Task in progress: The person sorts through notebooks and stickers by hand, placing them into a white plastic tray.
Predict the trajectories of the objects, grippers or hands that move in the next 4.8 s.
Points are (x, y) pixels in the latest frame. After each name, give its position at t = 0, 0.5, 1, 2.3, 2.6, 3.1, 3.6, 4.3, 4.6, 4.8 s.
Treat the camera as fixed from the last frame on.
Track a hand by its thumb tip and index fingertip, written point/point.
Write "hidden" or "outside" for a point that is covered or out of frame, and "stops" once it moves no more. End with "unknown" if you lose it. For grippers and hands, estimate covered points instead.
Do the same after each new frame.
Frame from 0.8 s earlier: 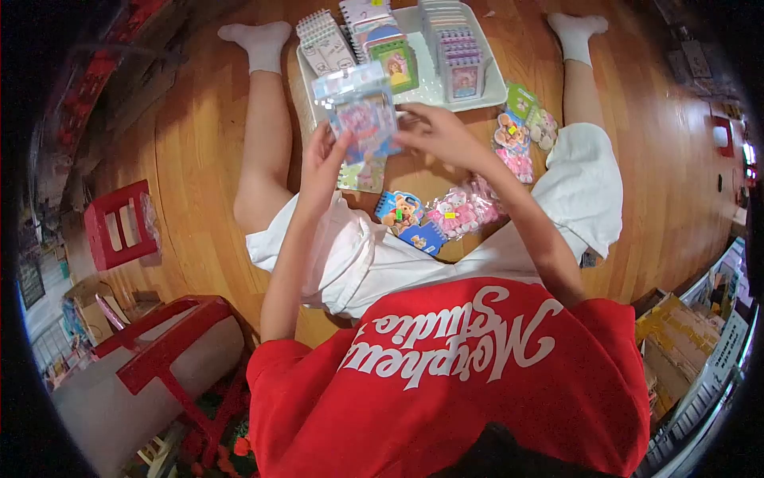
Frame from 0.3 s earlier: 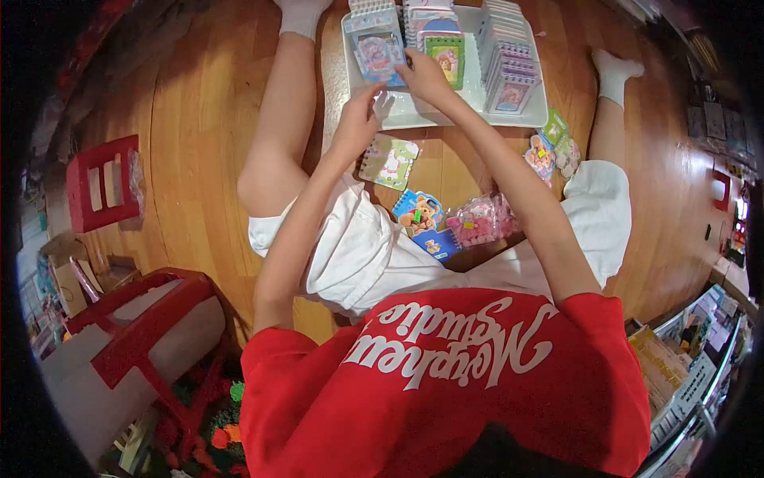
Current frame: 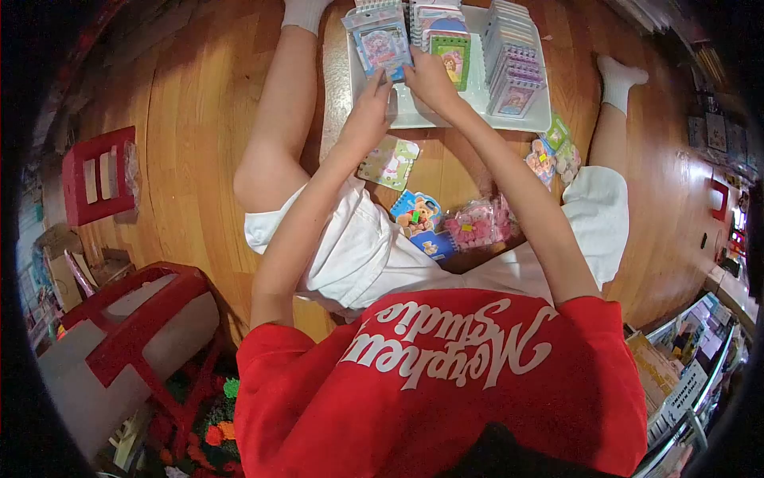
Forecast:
blue cartoon notebook in clear packaging: (382, 45) (387, 46) (390, 46) (396, 47) (398, 49) (400, 54) (384, 40) stops
light green spiral notebook with white animal: (388, 163) (388, 163) (388, 163) (388, 163) (388, 163) (387, 161) (400, 123) (391, 69) stops
left hand: (380, 115)/(390, 80) (385, 111)/(388, 79) (390, 98)/(390, 78) (395, 99)/(391, 79) (394, 98)/(390, 80) (382, 88)/(363, 49) (371, 82)/(360, 48) (377, 91)/(362, 48) stops
right hand: (404, 66)/(407, 58) (405, 90)/(407, 68) (400, 96)/(404, 77) (403, 92)/(413, 65) (411, 103)/(410, 78) (398, 180)/(413, 140) (423, 124)/(422, 97) (406, 73)/(415, 43) (410, 90)/(407, 48) (416, 83)/(411, 46)

